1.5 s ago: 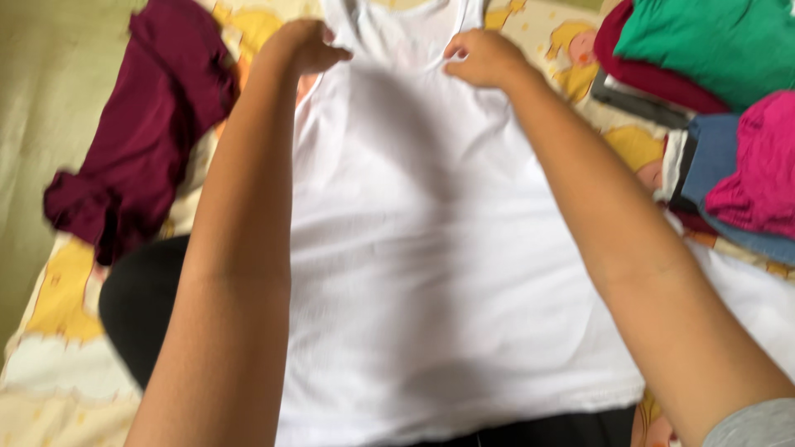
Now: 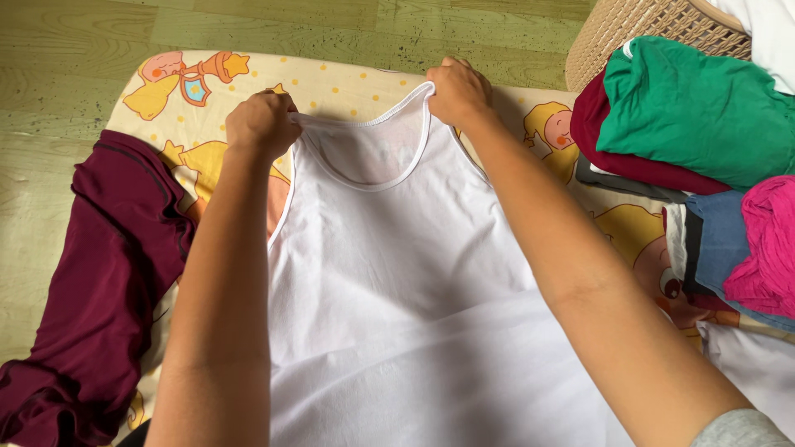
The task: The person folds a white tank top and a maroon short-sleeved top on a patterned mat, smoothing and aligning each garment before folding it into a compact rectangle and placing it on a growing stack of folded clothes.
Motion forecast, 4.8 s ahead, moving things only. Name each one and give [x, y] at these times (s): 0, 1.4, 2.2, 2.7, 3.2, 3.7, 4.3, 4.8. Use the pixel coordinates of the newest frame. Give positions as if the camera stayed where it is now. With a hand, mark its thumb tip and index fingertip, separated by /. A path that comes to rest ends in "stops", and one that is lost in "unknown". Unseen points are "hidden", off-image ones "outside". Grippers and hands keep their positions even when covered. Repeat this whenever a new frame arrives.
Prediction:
white tank top: [410, 310] outside outside [455, 401] [461, 401] [449, 359] [390, 211] [389, 211]
left hand: [291, 124]/[291, 111] outside outside [318, 356]/[300, 339] [302, 323]/[282, 310] [180, 194]/[177, 203] [192, 84]/[188, 85] [192, 105]/[185, 110]
right hand: [440, 101]/[428, 92] [642, 429]/[616, 408] outside [521, 296]/[519, 289] [523, 271]/[523, 257] [575, 138]/[588, 130] [498, 25]/[500, 17] [500, 51]/[507, 34]

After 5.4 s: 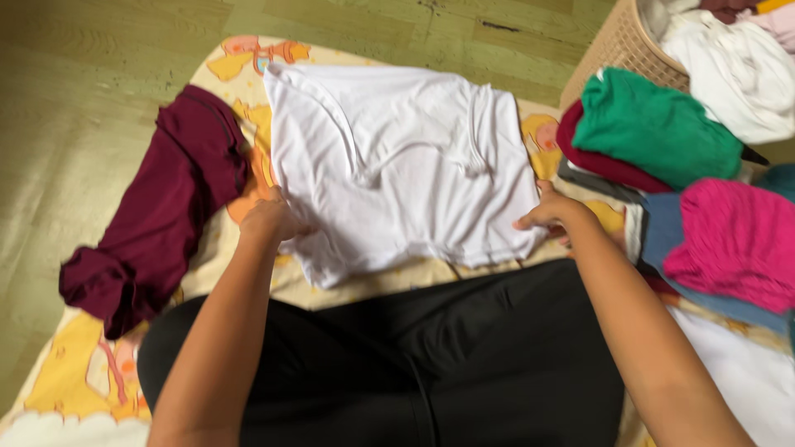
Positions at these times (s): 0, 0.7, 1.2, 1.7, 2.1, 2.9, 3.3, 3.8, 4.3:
white tank top: [400, 174] [409, 187] [416, 177] [447, 181] [450, 183] [471, 167] [475, 172] [488, 174] [490, 181]
left hand: [307, 219]/[277, 197] [303, 255]/[264, 224] [305, 195]/[290, 187] [361, 178]/[344, 157] [356, 180]/[351, 165] [583, 194]/[574, 173] [490, 242]/[487, 237] [457, 280]/[459, 273] [423, 241]/[464, 214]
right hand: [516, 224]/[542, 180] [493, 209]/[496, 184] [326, 169]/[330, 155] [293, 124]/[305, 96] [318, 114]/[318, 112] [506, 59]/[504, 56] [514, 143]/[505, 137] [534, 226]/[520, 210] [574, 232]/[546, 216]

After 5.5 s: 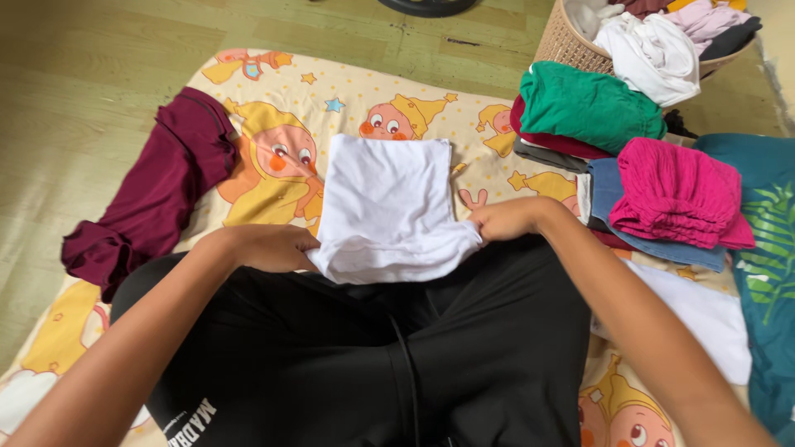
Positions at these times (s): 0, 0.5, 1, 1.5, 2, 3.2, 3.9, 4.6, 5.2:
white tank top: [390, 209] [388, 188] [391, 189] [383, 177] [380, 166] [385, 170] [387, 181] [383, 173] [383, 159]
left hand: [315, 268]/[317, 256] [343, 183]/[331, 188] [344, 197]/[328, 188] [332, 169]/[328, 168] [325, 149]/[332, 132] [331, 222]/[330, 221] [318, 226]/[310, 228] [349, 207]/[348, 203] [330, 152]/[328, 135]
right hand: [479, 246]/[468, 252] [443, 175]/[454, 179] [437, 196]/[459, 182] [446, 179]/[455, 157] [446, 162]/[442, 146] [436, 221]/[450, 223] [473, 218]/[462, 188] [423, 221]/[420, 212] [437, 151]/[437, 141]

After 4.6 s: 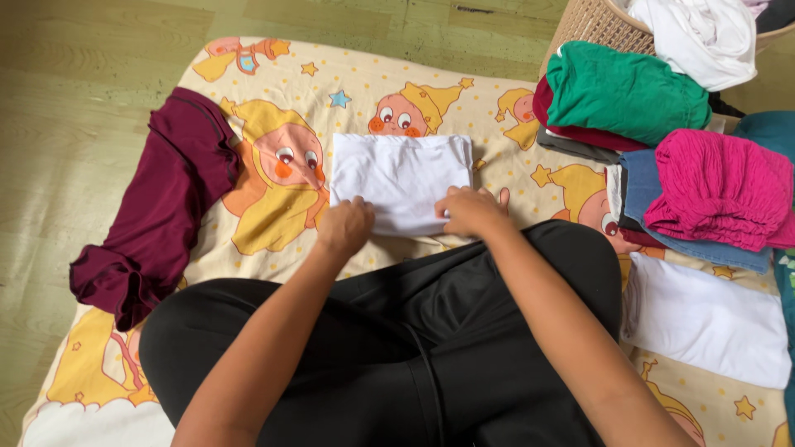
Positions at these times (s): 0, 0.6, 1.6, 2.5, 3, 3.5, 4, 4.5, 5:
white tank top: [401, 183] [403, 171] [385, 171] [393, 157] [393, 153] [403, 159] [415, 157] [737, 266] [719, 283]
left hand: [366, 218]/[364, 213] [343, 167]/[339, 145] [326, 158]/[319, 161] [320, 142]/[328, 146] [325, 157]/[344, 139] [339, 153]/[319, 148] [373, 145]/[372, 151] [664, 251]/[660, 241] [683, 264]/[666, 258]
right hand: [447, 232]/[443, 221] [461, 156]/[460, 144] [437, 168]/[457, 169] [471, 127]/[462, 129] [461, 149]/[451, 132] [472, 153]/[485, 140] [469, 135]/[461, 133] outside outside/[789, 284]

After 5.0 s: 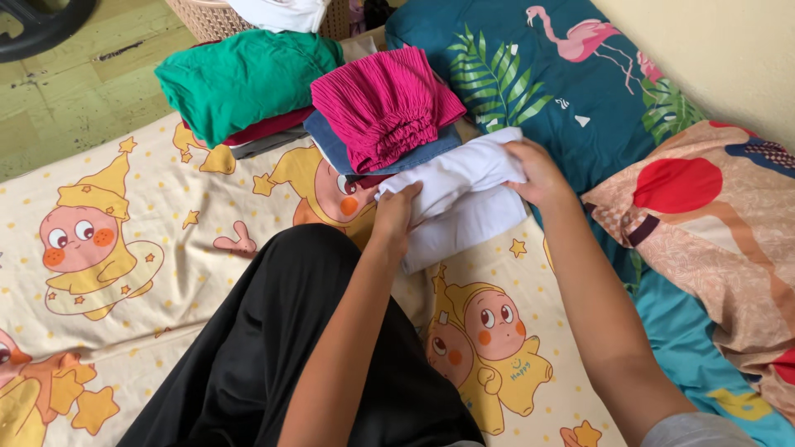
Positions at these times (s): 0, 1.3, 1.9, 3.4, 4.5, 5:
white tank top: [453, 176] [469, 199] [479, 192] [451, 198] stops
left hand: [417, 183]/[412, 181] [423, 189]/[404, 194] [425, 205]/[403, 189] [452, 222]/[419, 184] outside outside
right hand: [507, 146]/[501, 139] [511, 166]/[506, 163] [537, 149]/[534, 141] [478, 165]/[489, 143] [45, 369]/[6, 348] [72, 380]/[24, 356]

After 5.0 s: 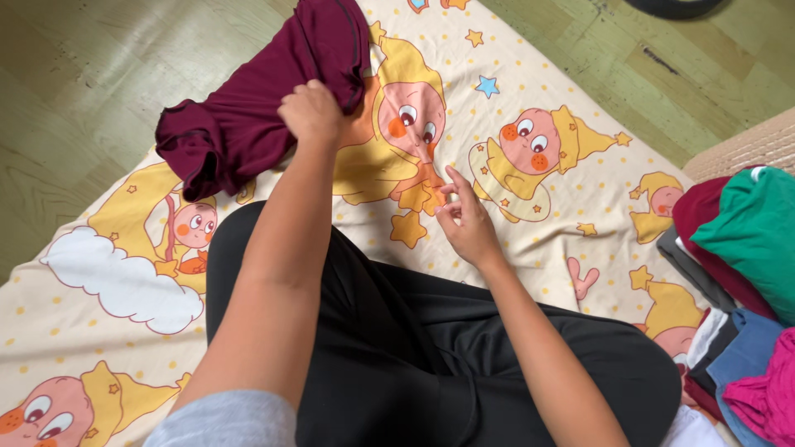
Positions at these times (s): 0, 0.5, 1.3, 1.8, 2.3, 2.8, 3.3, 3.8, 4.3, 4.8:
maroon short-sleeved top: [258, 106] [386, 126] [567, 246] [532, 231] [577, 267] [570, 244] [587, 243] [521, 216] [520, 240] [588, 274]
left hand: [325, 99]/[315, 95] [496, 159]/[483, 152] [536, 257]/[546, 205] [501, 255]/[499, 193] [582, 211]/[579, 215] [556, 203]/[545, 196] [550, 215]/[530, 182] [491, 258]/[478, 222] [479, 210]/[487, 186] [526, 192]/[572, 193]
right hand: [438, 210]/[451, 168] [456, 201]/[490, 158] [656, 243]/[632, 241] [620, 271]/[602, 238] [535, 272]/[557, 239] [591, 254]/[587, 232] [675, 261]/[673, 239] [527, 264]/[574, 227] [590, 247]/[575, 233] [617, 258]/[595, 224]

